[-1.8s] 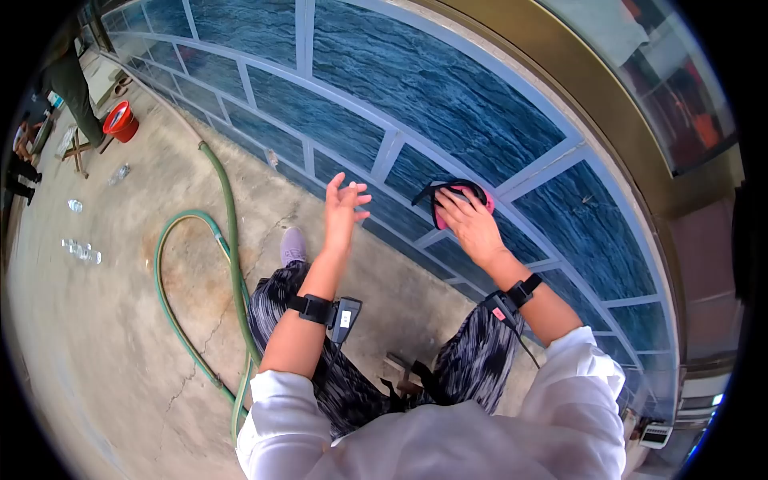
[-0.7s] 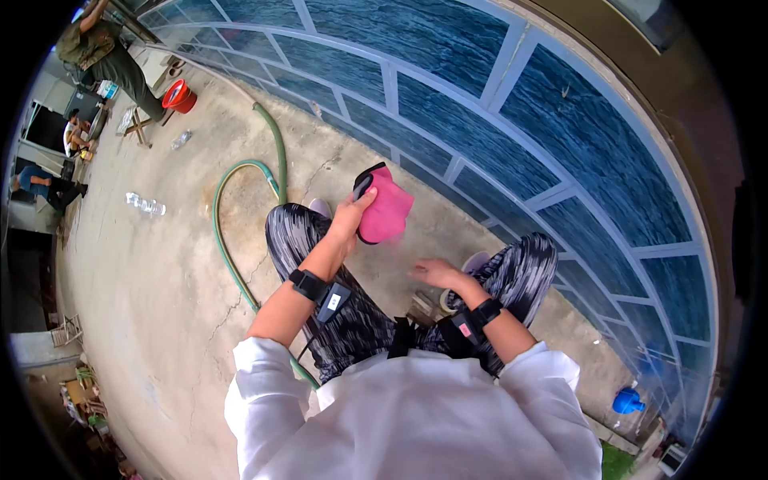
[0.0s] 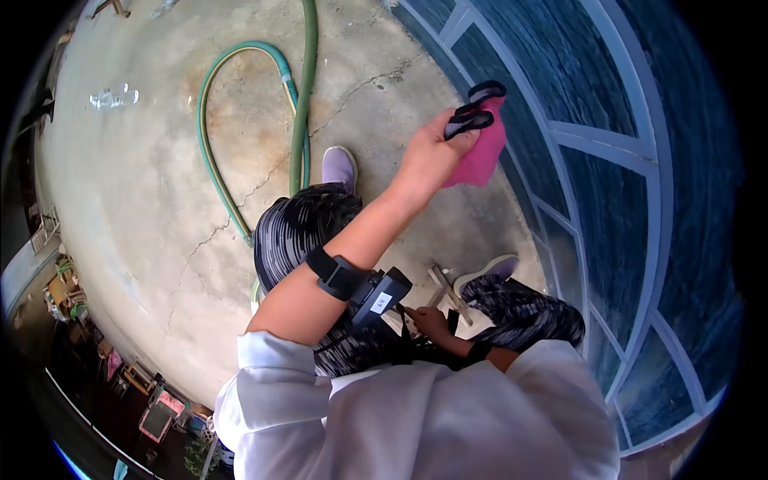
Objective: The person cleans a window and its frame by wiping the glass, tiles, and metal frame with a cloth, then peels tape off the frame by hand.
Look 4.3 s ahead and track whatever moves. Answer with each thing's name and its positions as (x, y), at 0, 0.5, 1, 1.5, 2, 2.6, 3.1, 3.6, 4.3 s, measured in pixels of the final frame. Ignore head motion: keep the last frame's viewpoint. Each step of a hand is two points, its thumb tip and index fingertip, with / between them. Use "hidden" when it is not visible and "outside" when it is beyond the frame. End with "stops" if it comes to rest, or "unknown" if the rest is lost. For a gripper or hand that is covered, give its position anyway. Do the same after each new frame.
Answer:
pink and gray cloth with black trim: (478, 139) (495, 163) (486, 191) outside hidden hidden hidden hidden hidden
small wooden folding stool: (444, 296) (402, 264) (384, 276) stops
left hand: (477, 131)/(477, 120) (519, 168)/(519, 156) (524, 205)/(524, 174) outside/(538, 465) (490, 256)/(520, 207) (453, 186)/(474, 140) (456, 166)/(480, 113) (438, 111)/(448, 85) (404, 124)/(420, 96)
right hand: (405, 309)/(415, 326) (357, 270)/(357, 270) (497, 297)/(513, 270) outside/(654, 474) unknown

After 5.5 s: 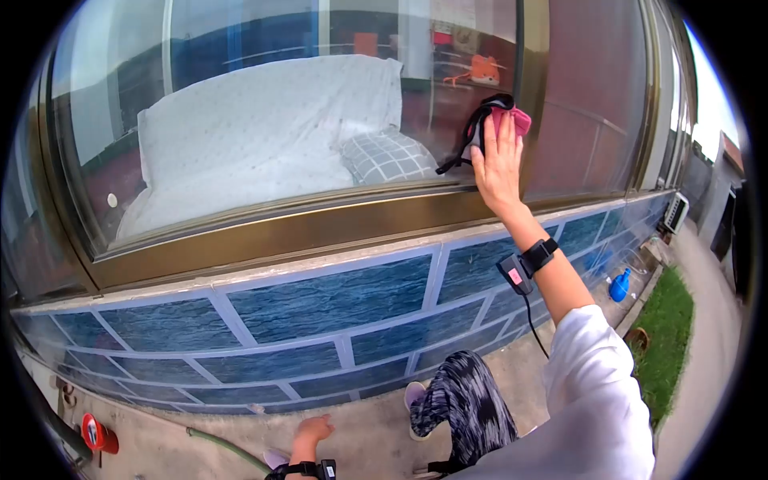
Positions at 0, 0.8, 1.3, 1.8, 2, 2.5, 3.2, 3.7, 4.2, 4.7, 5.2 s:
pink and gray cloth with black trim: (497, 125) (192, 184) (115, 142) (126, 222) (90, 202) (100, 255) (73, 249) (129, 274) (359, 224) (137, 247) (363, 198)
left hand: (335, 427)/(329, 415) (326, 428)/(323, 421) (317, 418)/(318, 417) (317, 415)/(320, 419) (317, 413)/(316, 410) (316, 414)/(317, 410) (310, 406)/(310, 407) (303, 416)/(295, 408) (309, 417)/(306, 411) (309, 415)/(303, 406) (309, 416)/(302, 406)
right hand: (473, 148)/(490, 115) (216, 220)/(180, 211) (117, 174)/(99, 156) (140, 247)/(118, 238) (101, 230)/(79, 213) (110, 275)/(95, 269) (78, 268)/(62, 257) (142, 303)/(128, 286) (357, 262)/(345, 232) (145, 286)/(127, 268) (364, 231)/(348, 200)

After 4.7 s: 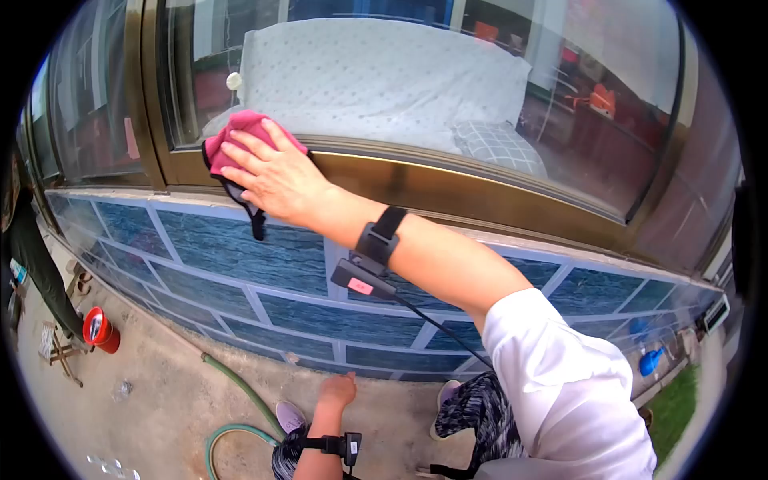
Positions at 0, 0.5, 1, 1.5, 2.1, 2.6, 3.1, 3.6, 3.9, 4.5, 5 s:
pink and gray cloth with black trim: (247, 146) (540, 188) (571, 82) (513, 43) (653, 163) (591, 223) (595, 228) (658, 178) (643, 205) (539, 193) (234, 151)
right hand: (241, 195)/(225, 167) (527, 221)/(529, 185) (523, 79)/(556, 47) (476, 79)/(472, 35) (630, 172)/(648, 153) (569, 239)/(583, 215) (573, 247)/(588, 220) (644, 188)/(653, 167) (629, 221)/(637, 200) (536, 216)/(533, 192) (235, 168)/(225, 158)

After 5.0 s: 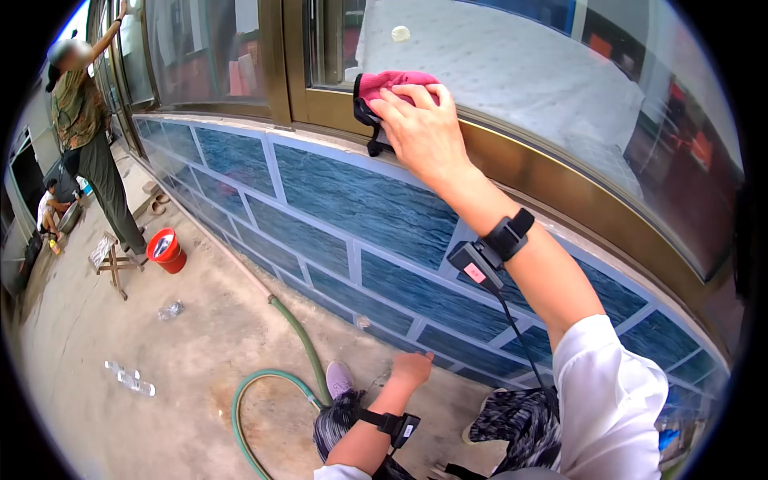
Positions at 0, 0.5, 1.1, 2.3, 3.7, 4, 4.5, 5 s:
pink and gray cloth with black trim: (394, 101) (329, 213) (513, 378) (476, 408) (350, 246) (449, 205) (505, 293) (541, 327)
left hand: (428, 368)/(427, 355) (418, 365)/(415, 352) (465, 362)/(462, 361) (468, 402)/(467, 396) (354, 232)/(340, 231) (467, 199)/(426, 178) (532, 295)/(496, 284) (548, 346)/(555, 319)
right hand: (390, 118)/(383, 106) (335, 191)/(327, 182) (532, 347)/(514, 350) (491, 408)/(486, 391) (484, 408)/(479, 393) (483, 402)/(479, 389) (487, 407)/(484, 397) (503, 414)/(499, 402)

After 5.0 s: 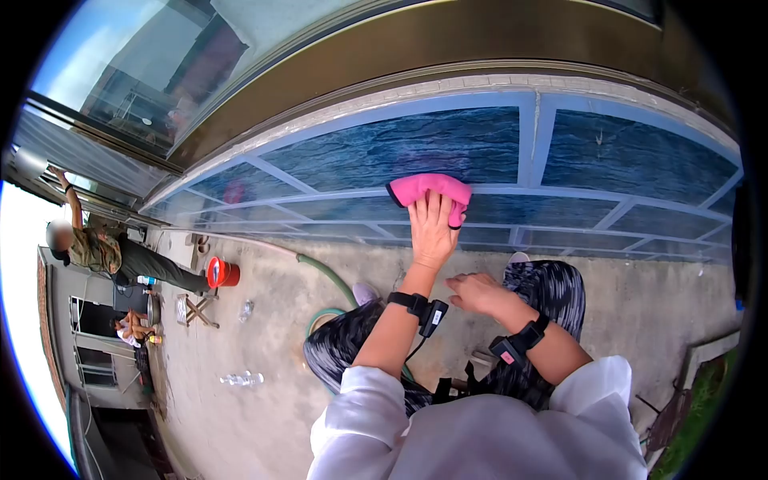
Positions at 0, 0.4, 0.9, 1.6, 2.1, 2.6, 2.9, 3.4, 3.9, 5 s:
pink and gray cloth with black trim: (430, 194) (343, 147) (487, 200) (349, 263) (354, 263) (332, 251) (248, 218) (287, 212) (367, 218) (464, 206)
left hand: (464, 210)/(442, 179) (383, 138)/(321, 141) (471, 219)/(498, 203) (325, 249)/(334, 242) (321, 253)/(332, 247) (328, 242)/(335, 232) (258, 259)/(267, 249) (273, 249)/(278, 241) (271, 251)/(268, 243) (282, 236)/(283, 227)
right hand: (454, 299)/(452, 285) (458, 299)/(459, 286) (459, 301)/(459, 286) (418, 247)/(416, 242) (376, 249)/(362, 265) (341, 237)/(337, 235) (260, 225)/(242, 217) (299, 226)/(292, 224) (372, 240)/(363, 236) (470, 215)/(453, 211)

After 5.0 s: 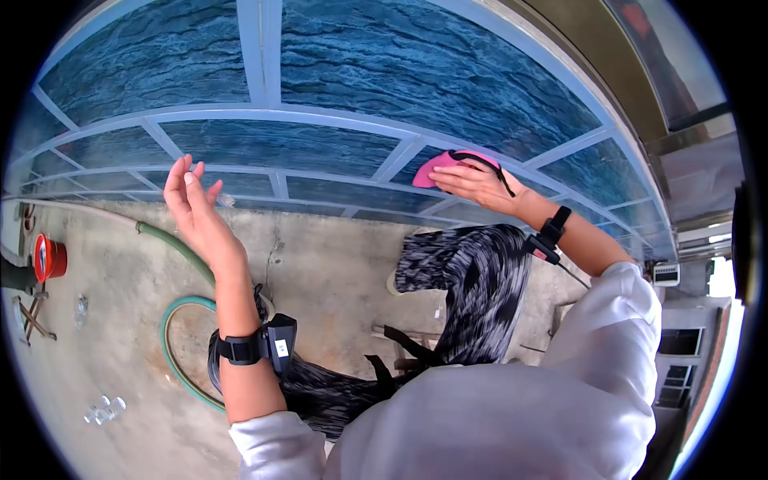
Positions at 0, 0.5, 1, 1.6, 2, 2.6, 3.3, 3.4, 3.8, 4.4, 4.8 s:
pink and gray cloth with black trim: (454, 169) (451, 163) (466, 194) (466, 193) (504, 202) (536, 201) (499, 196) (515, 203) (479, 190) (476, 183) (537, 201)
left hand: (185, 176)/(183, 159) (218, 159)/(212, 147) (229, 162)/(223, 151) (246, 163)/(235, 150) (261, 321)/(252, 300) (266, 343)/(257, 335) (263, 346)/(255, 340) (259, 346)/(252, 340) (259, 350)/(252, 344) (257, 345)/(253, 340) (256, 354)/(252, 347)
right hand: (460, 180)/(436, 172) (448, 188)/(442, 165) (462, 187)/(474, 199) (452, 193)/(477, 194) (492, 197)/(504, 204) (517, 200)/(544, 202) (480, 197)/(510, 194) (492, 198)/(521, 201) (459, 203)/(496, 186) (446, 198)/(476, 172) (523, 198)/(542, 200)

